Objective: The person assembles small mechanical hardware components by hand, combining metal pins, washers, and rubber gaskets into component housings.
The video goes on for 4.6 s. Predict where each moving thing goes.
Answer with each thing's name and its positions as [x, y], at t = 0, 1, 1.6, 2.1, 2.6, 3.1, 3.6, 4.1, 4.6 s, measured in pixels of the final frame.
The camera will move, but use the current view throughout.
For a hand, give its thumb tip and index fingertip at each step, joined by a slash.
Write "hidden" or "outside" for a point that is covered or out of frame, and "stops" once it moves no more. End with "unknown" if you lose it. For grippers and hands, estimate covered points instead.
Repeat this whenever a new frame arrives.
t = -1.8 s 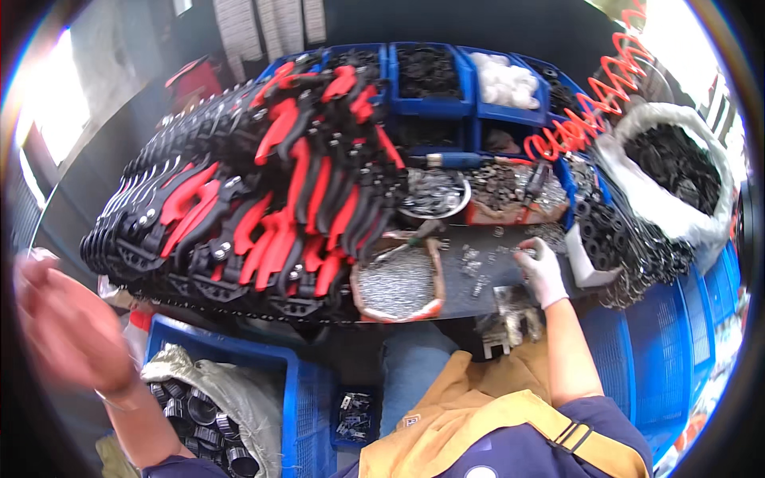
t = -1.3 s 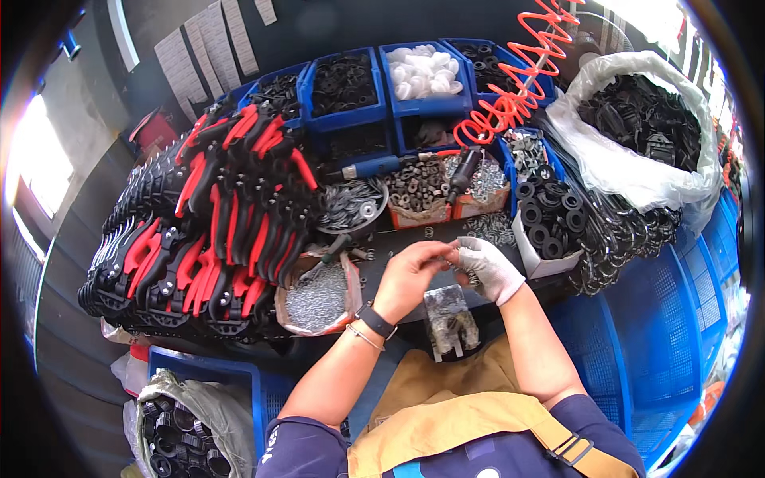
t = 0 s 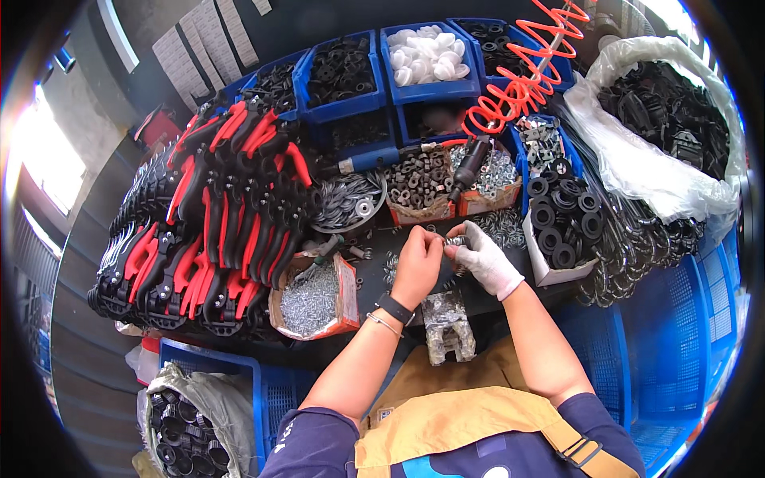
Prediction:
left hand: [438, 240]/[434, 243] [441, 237]/[443, 234] [441, 254]/[440, 247] [448, 255]/[453, 237] [439, 239]/[446, 237] [448, 225]/[429, 248] [451, 237]/[452, 219] [444, 239]/[445, 239] [438, 240]/[440, 237]
right hand: [445, 251]/[448, 236] [452, 244]/[457, 234] [455, 261]/[455, 245] [458, 245]/[457, 237] [458, 257]/[456, 248] [454, 290]/[448, 285] [458, 228]/[455, 229] [460, 233]/[460, 230] [462, 239]/[462, 234]

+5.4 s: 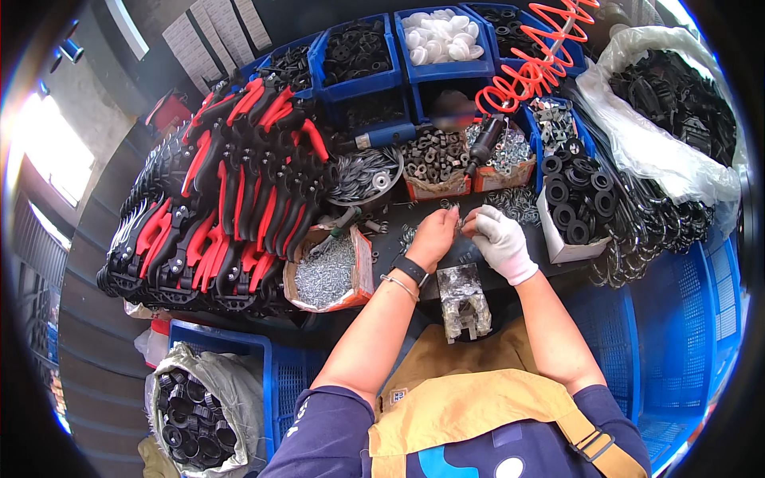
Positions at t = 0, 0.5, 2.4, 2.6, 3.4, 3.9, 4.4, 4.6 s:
tangled cluster of small metal springs: [458, 222] [451, 209] [460, 221] [462, 216] [456, 221] [465, 211] stops
left hand: [458, 213]/[457, 219] [440, 218]/[435, 210] [449, 217]/[452, 214] [445, 211]/[444, 197] [449, 207]/[448, 228] [455, 216]/[448, 212] [467, 219]/[464, 208] [459, 211]/[457, 203]
right hand: [473, 234]/[472, 227] [462, 207]/[470, 208] [467, 234]/[466, 220] [473, 207]/[477, 184] [476, 233]/[471, 229] [477, 209]/[476, 194] [482, 208]/[474, 199] [476, 211]/[476, 203]

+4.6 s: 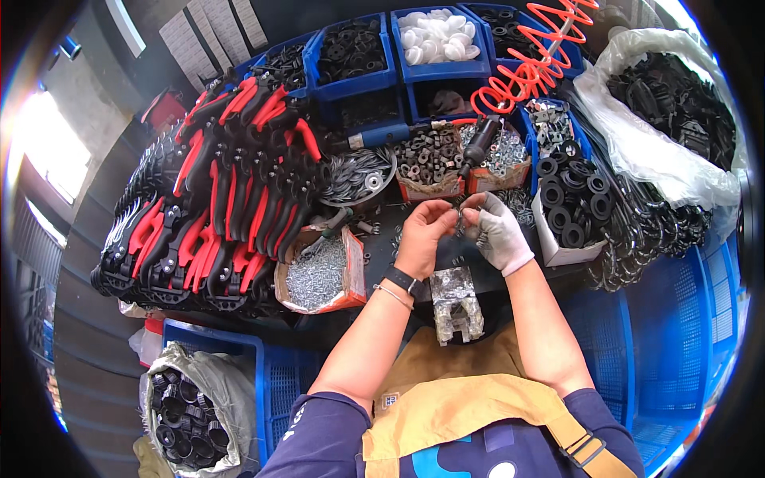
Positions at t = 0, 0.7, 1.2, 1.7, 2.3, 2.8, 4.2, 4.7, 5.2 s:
tangled cluster of small metal springs: [461, 217] [467, 211] [460, 212] [456, 215] [472, 215] [475, 225] [467, 218] [463, 219] hidden
left hand: [453, 212]/[450, 205] [464, 217]/[460, 200] [460, 216]/[455, 201] [447, 211]/[448, 202] [461, 219]/[459, 199] [478, 237]/[475, 218] [458, 218]/[459, 205] [454, 208]/[461, 212] [428, 203]/[433, 197]
right hand: [470, 213]/[470, 204] [484, 180]/[457, 195] [465, 197]/[457, 196] [461, 202]/[460, 210] [485, 185]/[463, 191] [514, 183]/[477, 185] [477, 212]/[471, 213] [470, 223]/[470, 211] [498, 229]/[500, 213]

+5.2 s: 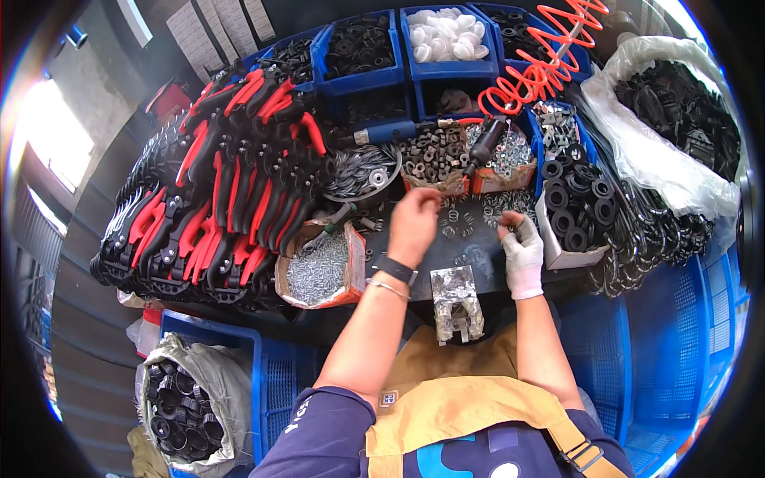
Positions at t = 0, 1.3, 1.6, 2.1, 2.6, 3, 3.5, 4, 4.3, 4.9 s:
small interlocked metal coil springs: hidden hidden hidden hidden hidden hidden [403, 221] [453, 228] [413, 233] [439, 234]
left hand: [432, 201]/[437, 196] [498, 230]/[496, 202] [467, 207]/[480, 190] [386, 219]/[380, 195] [414, 278]/[404, 257] [422, 273]/[420, 258] [405, 245]/[393, 229] [437, 236]/[441, 226] [401, 241]/[402, 234] [423, 238]/[425, 232]
right hand: [501, 230]/[504, 214] [502, 267]/[506, 258] [517, 260]/[517, 252] [504, 252]/[499, 235] [421, 228]/[420, 213] [431, 214]/[428, 207] [406, 213]/[411, 220] [449, 233]/[447, 222] [414, 240]/[417, 233] [435, 236]/[434, 226]

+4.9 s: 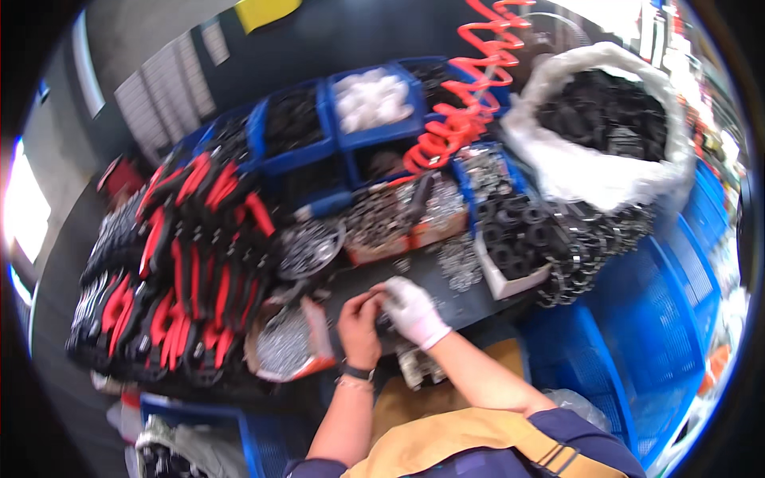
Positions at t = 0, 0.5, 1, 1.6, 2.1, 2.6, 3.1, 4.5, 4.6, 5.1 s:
small interlocked metal coil springs: [384, 294] [372, 299] [370, 299] [395, 266] [395, 266] hidden hidden hidden hidden hidden
small interlocked metal coil springs: hidden hidden hidden hidden hidden hidden [361, 288] [378, 282] [384, 281] [370, 283]
left hand: [370, 300]/[371, 295] [366, 304]/[366, 299] [366, 304]/[364, 298] [378, 286]/[378, 274] [340, 316]/[336, 299] [350, 324]/[344, 305] [354, 295]/[356, 285] [368, 286]/[356, 274] [373, 289]/[361, 276] [362, 279]/[354, 269]
right hand: [381, 297]/[378, 288] [376, 300]/[375, 292] [377, 301]/[376, 293] [413, 268]/[416, 252] [423, 286]/[421, 274] [376, 284]/[374, 275] [373, 298]/[368, 281] [387, 296]/[383, 284] [387, 291]/[391, 277] [392, 298]/[386, 282]

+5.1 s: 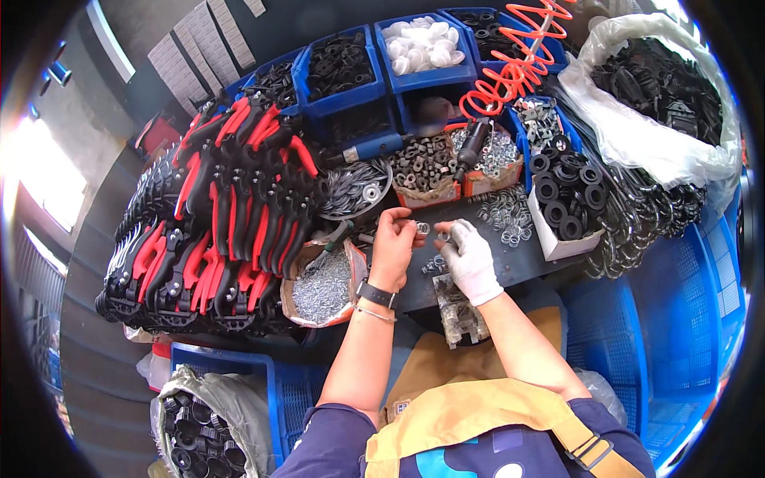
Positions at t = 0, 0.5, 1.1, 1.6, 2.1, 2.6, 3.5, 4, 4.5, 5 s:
small silver coil spring: hidden hidden hidden hidden hidden [447, 239] [460, 235] [451, 236] [461, 234] [464, 235]
left hand: [414, 223]/[407, 212] [424, 227]/[417, 215] [414, 232]/[413, 220] [398, 229]/[403, 224] [408, 227]/[409, 215] [437, 236]/[431, 234] [456, 233]/[457, 234] [448, 233]/[450, 240] [454, 235]/[456, 236] [457, 236]/[459, 236]
right hand: [444, 245]/[440, 228] [440, 240]/[440, 226] [426, 235]/[429, 223] [425, 243]/[422, 232] [485, 211]/[483, 203] [467, 245]/[467, 237] [469, 235]/[464, 237] [464, 246]/[463, 235] [471, 231]/[462, 231] [472, 227]/[462, 234]

